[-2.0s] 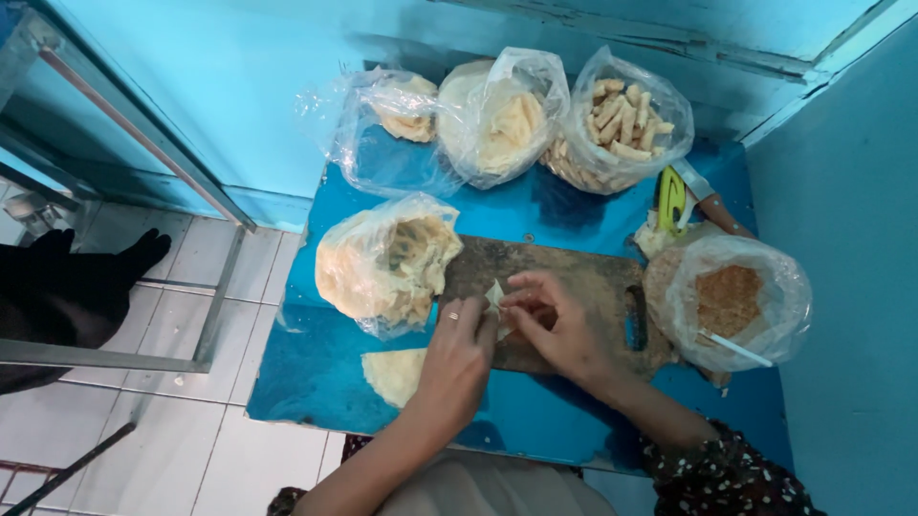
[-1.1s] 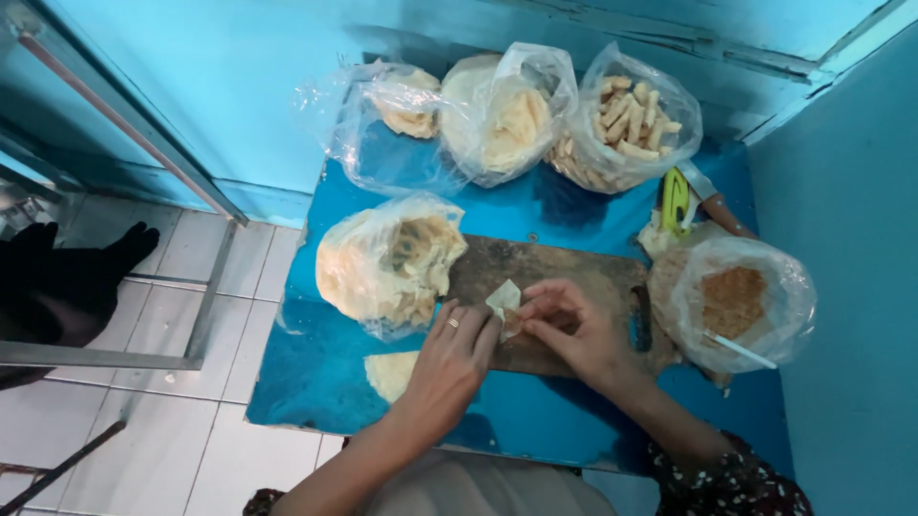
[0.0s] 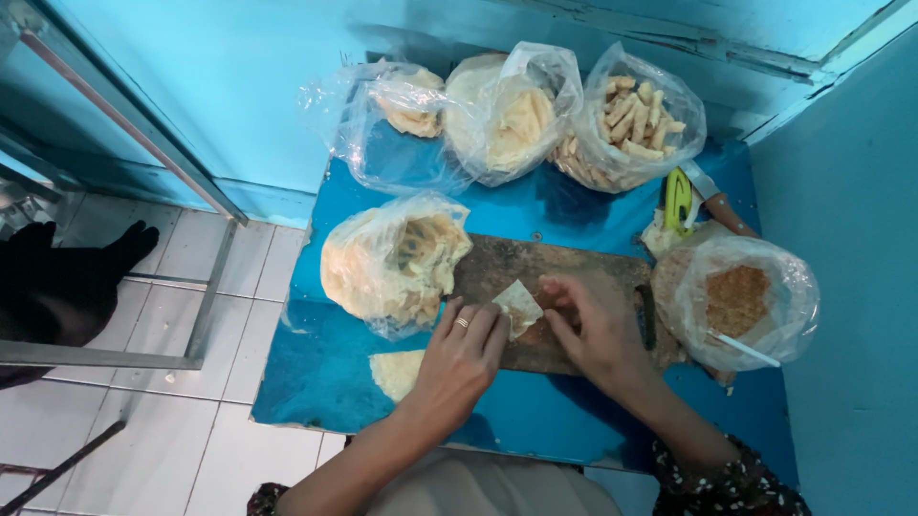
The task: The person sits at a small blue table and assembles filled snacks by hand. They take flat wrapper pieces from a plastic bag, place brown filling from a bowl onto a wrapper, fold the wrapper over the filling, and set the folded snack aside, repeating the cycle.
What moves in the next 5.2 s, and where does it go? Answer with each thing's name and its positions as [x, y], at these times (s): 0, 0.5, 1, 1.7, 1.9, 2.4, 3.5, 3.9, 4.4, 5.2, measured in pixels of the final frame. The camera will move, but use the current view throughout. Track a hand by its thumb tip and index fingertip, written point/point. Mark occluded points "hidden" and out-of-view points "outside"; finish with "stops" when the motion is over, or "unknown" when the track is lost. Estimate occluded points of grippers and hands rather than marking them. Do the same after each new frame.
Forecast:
thin pastry wrapper with brown filling: [514, 312] [514, 309] [514, 311] [509, 307] [508, 306] [503, 299] [503, 300] [508, 293] [505, 287] [500, 271]
left hand: [490, 353]/[503, 313] [500, 352]/[510, 313] [495, 355]/[504, 317] [497, 352]/[505, 318] [496, 344]/[503, 318] [495, 316]/[494, 303] [492, 316]/[497, 298] [498, 299]/[497, 287] [491, 292]/[498, 272] [488, 261]/[489, 250]
right hand: [549, 313]/[547, 278] [538, 313]/[545, 273] [534, 318]/[541, 271] [535, 321]/[538, 281] [528, 338]/[536, 288] [516, 309]/[510, 271] [510, 300]/[515, 277] [512, 300]/[522, 283] [515, 290]/[519, 266] [512, 284]/[507, 253]

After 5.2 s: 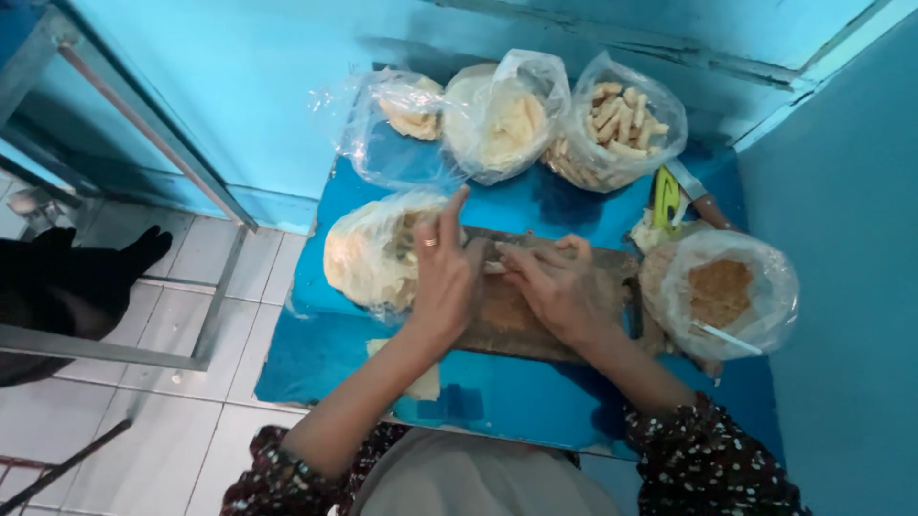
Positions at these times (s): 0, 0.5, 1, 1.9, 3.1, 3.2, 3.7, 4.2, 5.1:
thin pastry wrapper with brown filling: [495, 267] [503, 251] [503, 278] [488, 282] [447, 315] [448, 316] [470, 312] [499, 348] [493, 344]
left hand: [484, 257]/[485, 247] [492, 262]/[494, 228] [505, 292]/[505, 269] [491, 298]/[504, 278] [432, 323]/[449, 306] [434, 324]/[447, 304] [458, 325]/[469, 305] [482, 348]/[497, 332] [480, 346]/[489, 329]
right hand: [507, 279]/[501, 248] [520, 258]/[530, 210] [529, 287]/[529, 238] [546, 274]/[559, 242] [466, 237]/[442, 232] [474, 230]/[440, 220] [525, 293]/[481, 277] [512, 334]/[486, 284] [509, 353]/[489, 260]

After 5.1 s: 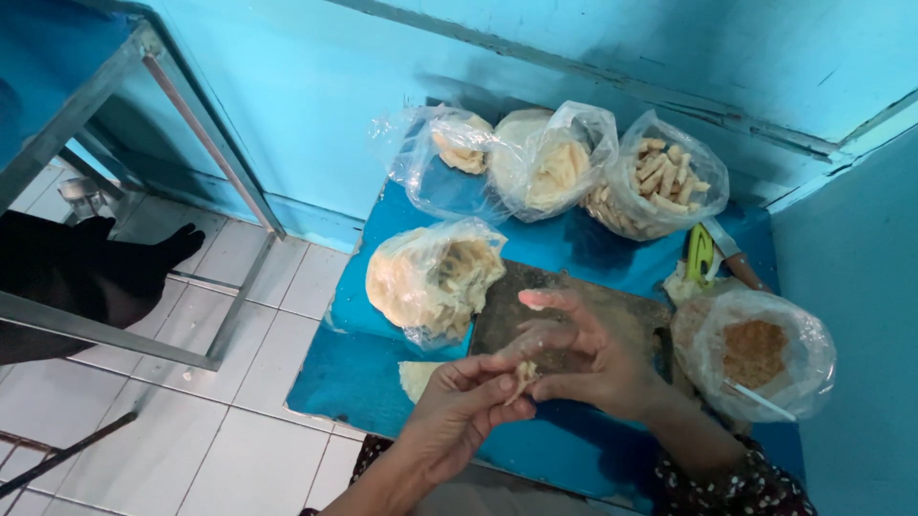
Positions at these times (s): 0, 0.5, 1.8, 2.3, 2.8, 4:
thin pastry wrapper with brown filling: [522, 380] [525, 384] [489, 358] [500, 346] [506, 349] hidden
left hand: [508, 380]/[518, 364] [511, 385]/[522, 370] [498, 367]/[494, 347] [469, 349]/[482, 313] [492, 371]/[485, 329] [334, 354]/[331, 339]
right hand: [539, 391]/[528, 297] [545, 371]/[531, 285] [520, 358]/[529, 294] [531, 345]/[543, 277] [524, 358]/[544, 279] [609, 354]/[619, 340]

